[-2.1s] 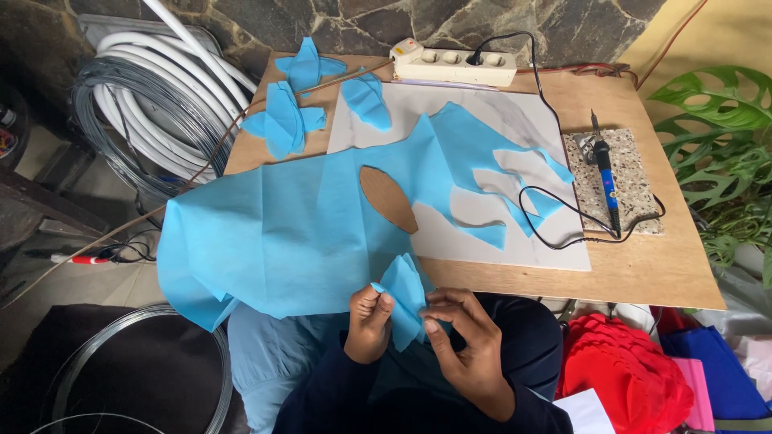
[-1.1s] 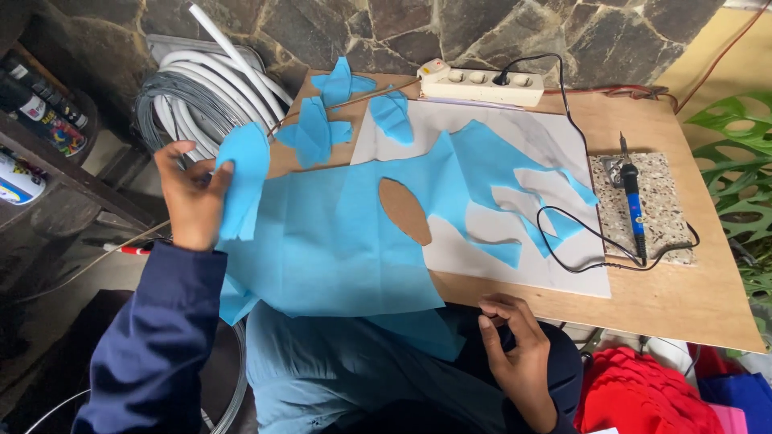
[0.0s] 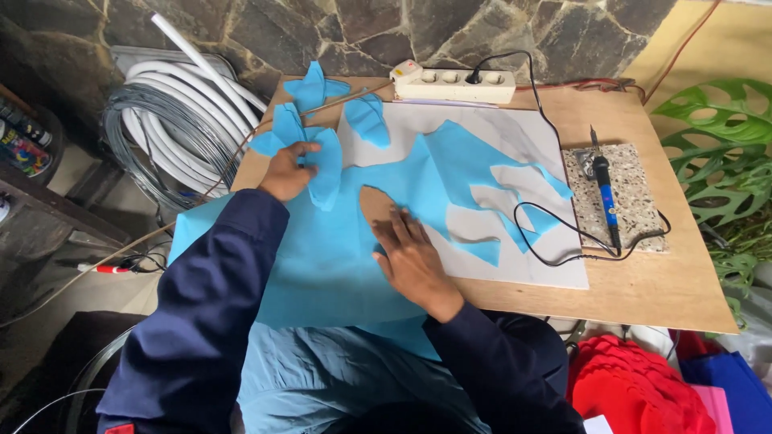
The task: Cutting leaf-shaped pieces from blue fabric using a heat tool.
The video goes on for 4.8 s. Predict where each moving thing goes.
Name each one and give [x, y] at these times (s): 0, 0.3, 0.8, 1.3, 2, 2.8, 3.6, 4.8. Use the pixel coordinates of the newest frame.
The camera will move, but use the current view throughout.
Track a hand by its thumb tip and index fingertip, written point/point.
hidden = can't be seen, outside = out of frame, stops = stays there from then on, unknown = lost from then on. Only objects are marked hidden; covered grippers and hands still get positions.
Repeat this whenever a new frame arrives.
blue fabric leaf cutouts: [323, 168] [340, 170] [346, 150] [341, 137] stops
brown cardboard leaf template: [381, 216] [395, 236] [395, 235] [399, 239] [465, 217] [402, 228] [399, 239] [403, 233]
large blue fabric sheet: [338, 244] [350, 250] [351, 245] [344, 241] [338, 228] [325, 220] [333, 223] [331, 217]
left hand: [316, 166]/[319, 148] [334, 169]/[334, 151] [343, 152]/[336, 139] [382, 248]/[384, 219] [402, 248]/[391, 210] [402, 228]/[393, 201] [412, 263]/[394, 217] [416, 256]/[400, 212]
right hand: [376, 254]/[375, 225] [396, 278]/[388, 250] [394, 277]/[387, 250] [409, 270]/[404, 251] [493, 240]/[488, 236] [388, 279]/[396, 256] [428, 237]/[429, 211] [433, 275]/[427, 258]

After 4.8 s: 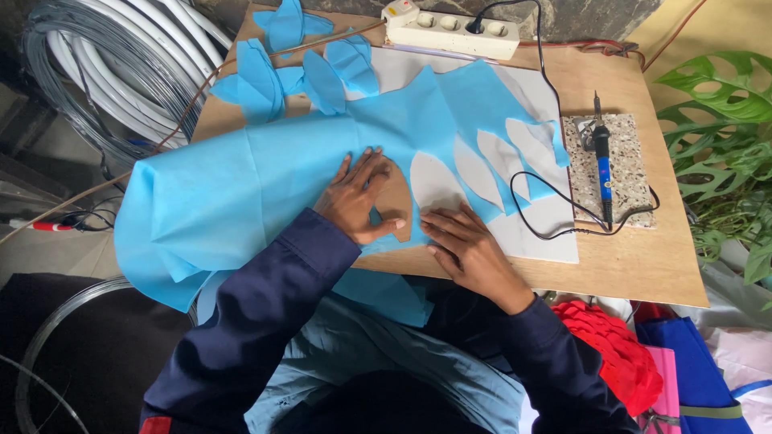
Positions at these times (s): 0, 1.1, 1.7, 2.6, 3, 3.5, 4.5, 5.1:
right hand: [427, 248]/[421, 229] [431, 229]/[428, 212] [432, 230]/[427, 212] [433, 229]/[426, 211] [434, 229]/[426, 211] [435, 229]/[426, 209] [433, 228]/[426, 207] [685, 178]/[657, 159]

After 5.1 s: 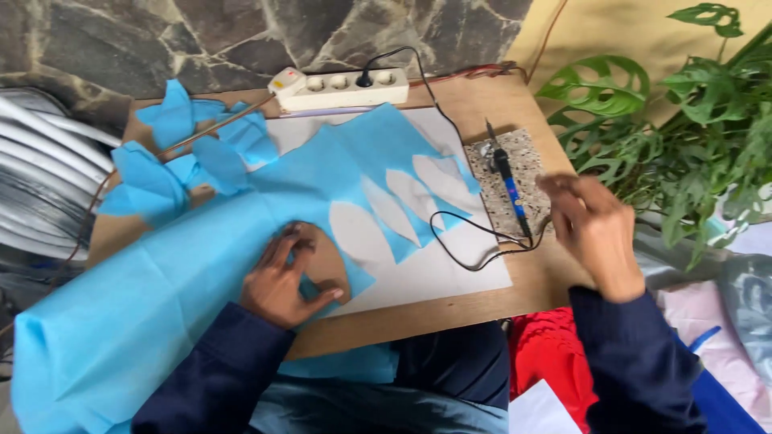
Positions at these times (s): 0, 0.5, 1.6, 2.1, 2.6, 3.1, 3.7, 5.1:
blue and black soldering iron: [507, 178] [507, 176] [359, 209] [360, 212] [358, 215] [363, 225] [376, 255] [378, 347]
right hand: [569, 194]/[539, 183] [512, 189]/[516, 193] [345, 213]/[345, 206] [344, 216]/[344, 211] [342, 217]/[340, 211] [345, 224]/[346, 222] [356, 259]/[355, 255] [344, 356]/[340, 342]

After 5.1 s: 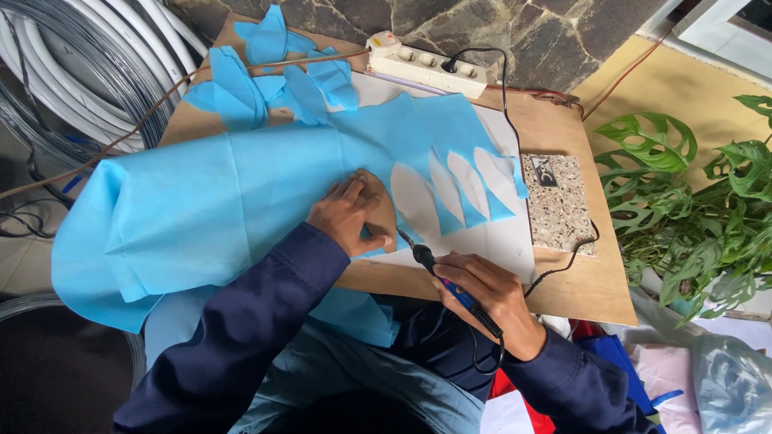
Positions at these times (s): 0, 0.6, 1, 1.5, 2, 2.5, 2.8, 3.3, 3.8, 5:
blue and black soldering iron: [448, 282] [442, 298] [442, 308] [444, 312] [493, 228] [390, 174] [385, 173] [394, 174] [388, 172] [371, 175]
left hand: [386, 238]/[378, 203] [387, 241]/[374, 203] [387, 242]/[375, 205] [387, 241]/[375, 205] [384, 236]/[373, 207] [379, 224]/[372, 209] [379, 226]/[370, 204] [378, 226]/[368, 207] [378, 225]/[368, 206] [377, 224]/[361, 195]
right hand: [426, 277]/[427, 264] [430, 296]/[430, 289] [431, 305]/[429, 298] [432, 311]/[430, 303] [481, 233]/[479, 218] [380, 169]/[381, 163] [373, 168]/[377, 163] [389, 168]/[387, 163] [381, 165]/[381, 161] [363, 169]/[362, 162]

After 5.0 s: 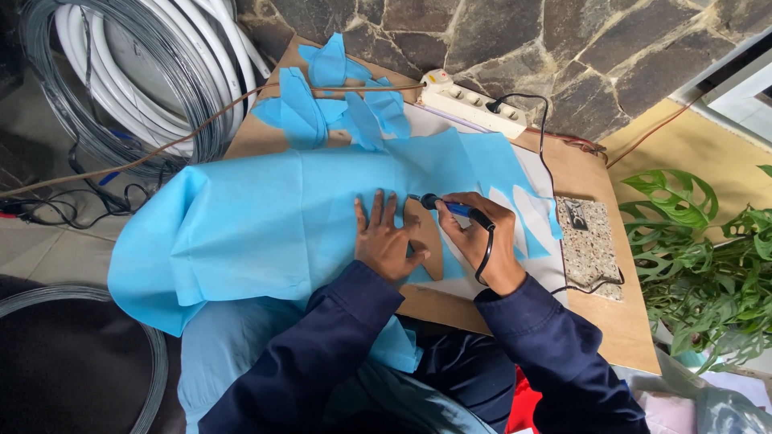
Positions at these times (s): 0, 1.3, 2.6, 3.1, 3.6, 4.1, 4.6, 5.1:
blue and black soldering iron: [450, 207] [459, 213] [470, 219] [568, 273] [545, 313] [474, 291] [466, 287] [479, 304]
left hand: [428, 251]/[414, 221] [429, 247]/[415, 219] [431, 255]/[418, 226] [427, 251]/[416, 223] [408, 242]/[411, 225] [421, 237]/[419, 207] [414, 247]/[415, 225] [413, 249]/[411, 223]
right hand: [443, 201]/[443, 195] [456, 203]/[453, 206] [460, 213]/[459, 210] [566, 264]/[563, 263] [529, 301]/[534, 305] [465, 280]/[469, 278] [453, 277]/[459, 273] [467, 290]/[469, 288]

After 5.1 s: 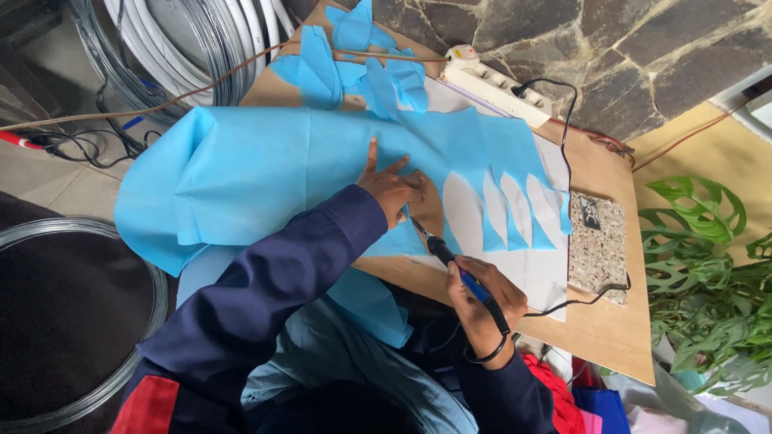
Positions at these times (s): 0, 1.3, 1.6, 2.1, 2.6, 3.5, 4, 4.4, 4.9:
blue and black soldering iron: [462, 275] [506, 298] [510, 304] [516, 311] [532, 311] [473, 277] [469, 275] [549, 309] [536, 248]
left hand: [411, 223]/[412, 197] [432, 227]/[420, 204] [432, 226]/[418, 206] [426, 229]/[412, 213] [421, 216]/[417, 216] [406, 225]/[419, 199] [404, 227]/[418, 201] [411, 206]/[406, 216] [411, 206]/[422, 183]
right hand: [452, 260]/[454, 258] [490, 283]/[496, 287] [497, 287]/[501, 295] [504, 297]/[509, 300] [522, 304]/[527, 298] [461, 269]/[464, 260] [459, 267]/[459, 259] [533, 299]/[546, 290] [523, 236]/[529, 234]

